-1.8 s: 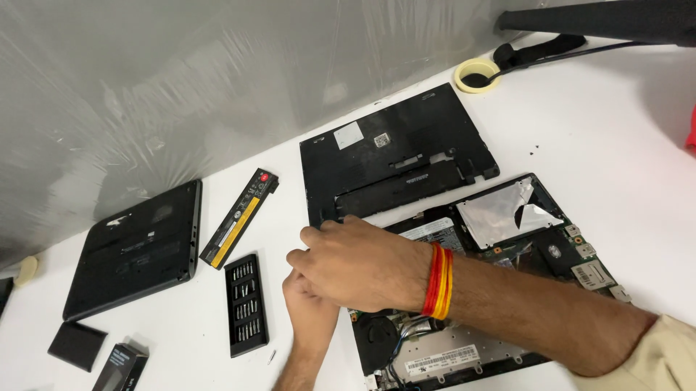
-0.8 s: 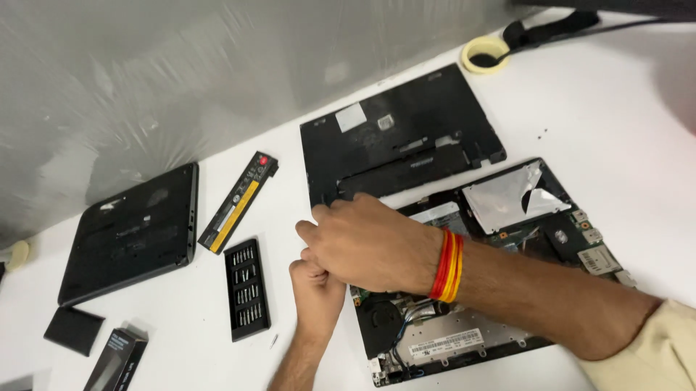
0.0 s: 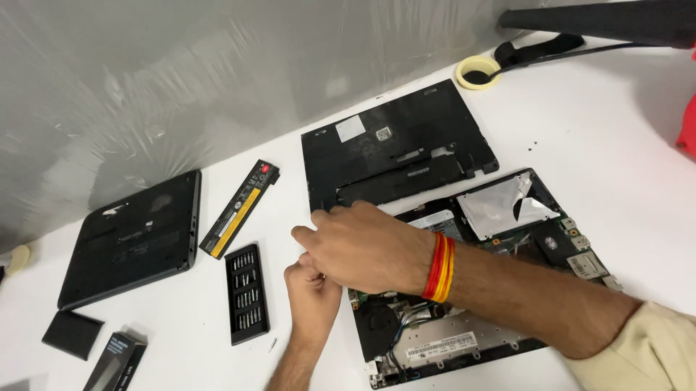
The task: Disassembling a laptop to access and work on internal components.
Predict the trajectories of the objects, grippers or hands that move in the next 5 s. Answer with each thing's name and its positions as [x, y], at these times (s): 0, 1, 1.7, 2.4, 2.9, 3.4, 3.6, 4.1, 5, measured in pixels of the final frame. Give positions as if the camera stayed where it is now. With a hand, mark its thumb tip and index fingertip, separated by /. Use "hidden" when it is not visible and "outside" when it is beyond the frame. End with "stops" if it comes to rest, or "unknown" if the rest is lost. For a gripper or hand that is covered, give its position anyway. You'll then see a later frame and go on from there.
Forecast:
left hand: [339, 263]/[342, 275] [337, 267]/[343, 279] [341, 262]/[339, 271] [318, 259]/[317, 248] [329, 268]/[331, 258] [326, 270]/[328, 259] [325, 271]/[325, 257] [318, 274]/[321, 262] [321, 275]/[321, 261]
right hand: [316, 266]/[318, 240] [309, 268]/[318, 240] [338, 276]/[320, 242] [350, 259]/[352, 255] [357, 267]/[361, 260] [356, 267]/[357, 256] [348, 275]/[350, 258] [340, 280]/[340, 263] [340, 276]/[340, 260]

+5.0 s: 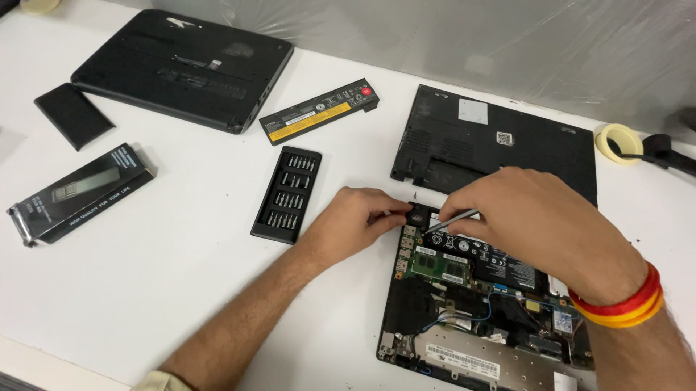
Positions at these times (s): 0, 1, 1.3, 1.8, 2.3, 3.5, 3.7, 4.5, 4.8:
silver precision screwdriver: [452, 220] [447, 223] [445, 222] [444, 222] [425, 237] hidden hidden hidden [635, 204]
left hand: [401, 221]/[407, 208] [400, 235]/[403, 227] [400, 235]/[402, 227] [398, 234]/[401, 225] [398, 236]/[402, 225] [398, 242]/[401, 230] [398, 242]/[400, 228] [396, 242]/[399, 230] [392, 245]/[398, 233]
right hand: [446, 235]/[446, 220] [441, 239]/[442, 222] [439, 236]/[445, 222] [435, 236]/[444, 221] [439, 238]/[444, 237] [432, 240]/[437, 222] [421, 258]/[436, 225] [423, 251]/[458, 228] [626, 235]/[644, 255]

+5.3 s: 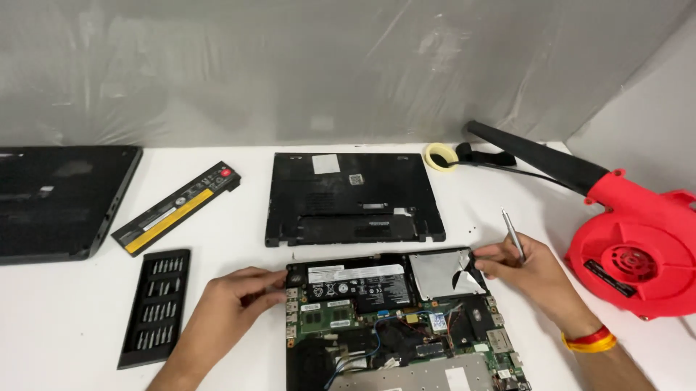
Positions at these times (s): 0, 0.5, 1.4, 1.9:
silver precision screwdriver: [513, 237] [514, 245] [533, 230] [537, 227]
foil-covered drive caddy: [447, 274] [447, 274] [456, 262] [457, 262]
right hand: [487, 263]/[493, 259] [485, 265]/[515, 276] [500, 256]/[532, 262] [509, 244]/[532, 254]

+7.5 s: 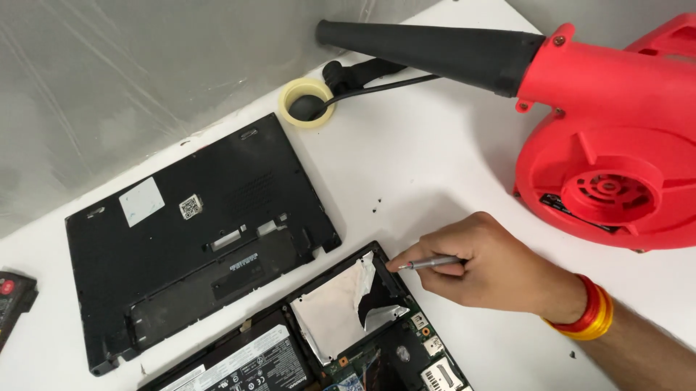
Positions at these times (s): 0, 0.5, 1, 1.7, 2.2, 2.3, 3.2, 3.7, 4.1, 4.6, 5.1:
silver precision screwdriver: [433, 262] [448, 260] [426, 313] [455, 221] [431, 246] [413, 260] [286, 338] [280, 343] [279, 342] [278, 354] [276, 346]
right hand: [427, 276]/[398, 270] [428, 285]/[401, 274] [402, 328]/[372, 310] [447, 250]/[456, 279] [420, 256]/[415, 242] [416, 267]/[398, 252] [292, 352]/[282, 336] [286, 356]/[276, 340] [284, 352]/[274, 338] [282, 365]/[272, 349] [271, 358]/[281, 345]

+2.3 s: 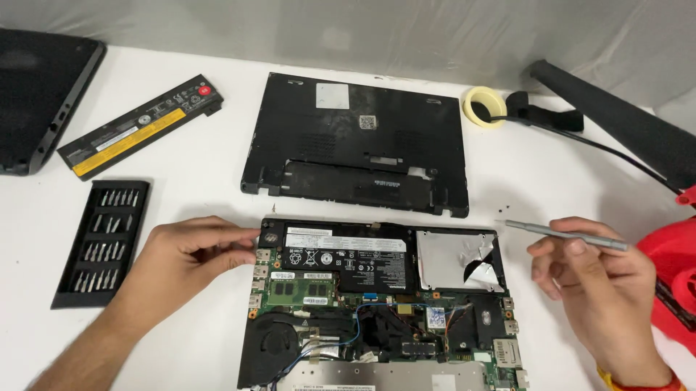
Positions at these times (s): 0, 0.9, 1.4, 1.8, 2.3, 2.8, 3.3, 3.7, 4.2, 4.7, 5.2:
silver precision screwdriver: [565, 235] [439, 232] [436, 232] [435, 231] [429, 238] [429, 233] [435, 230] [449, 229] [443, 231] [436, 233] [429, 235]
left hand: [248, 257]/[257, 229] [244, 259]/[254, 230] [241, 259]/[253, 230] [243, 259]/[252, 231] [238, 259]/[249, 230] [234, 257]/[247, 228] [236, 258]/[249, 227] [232, 256]/[246, 220] stops
right hand: [566, 240]/[554, 224] [439, 243]/[432, 230] [436, 243]/[430, 229] [436, 239]/[428, 227] [427, 248]/[424, 233] [418, 239]/[432, 235] [423, 236]/[437, 218] [431, 222]/[431, 220] [374, 286]/[407, 262] [368, 283]/[384, 241] [398, 252]/[425, 218]

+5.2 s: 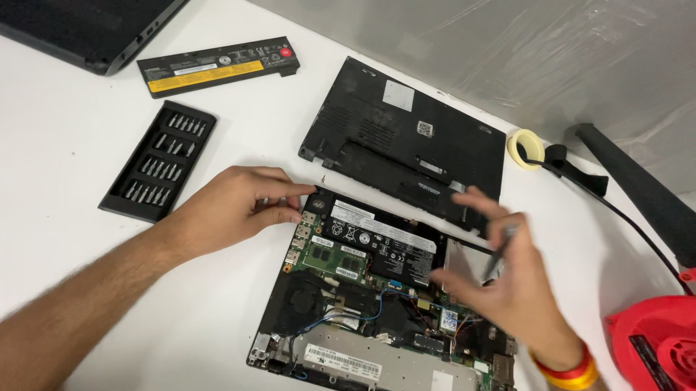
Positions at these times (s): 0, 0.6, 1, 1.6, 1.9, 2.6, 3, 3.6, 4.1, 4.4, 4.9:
silver precision screwdriver: [497, 255] [606, 212] [570, 234] [610, 244] [594, 248] [598, 243] [594, 244] [585, 244] [583, 245] [583, 245] [581, 252]
left hand: [298, 221]/[318, 192] [303, 224]/[324, 192] [311, 215]/[326, 180] [311, 215]/[327, 187] [304, 215]/[318, 193] [302, 218]/[314, 193] [309, 217]/[321, 193] [315, 219]/[325, 193] [295, 228]/[308, 198] [283, 235]/[296, 206] [259, 281]/[269, 227]
right hand: [461, 263]/[495, 239] [673, 195]/[629, 212] [542, 231]/[536, 257] [644, 208]/[614, 233] [634, 214]/[602, 234] [648, 219]/[612, 235] [639, 218]/[606, 234] [627, 216]/[597, 235] [621, 216]/[593, 234] [622, 216]/[594, 238] [613, 228]/[587, 248]

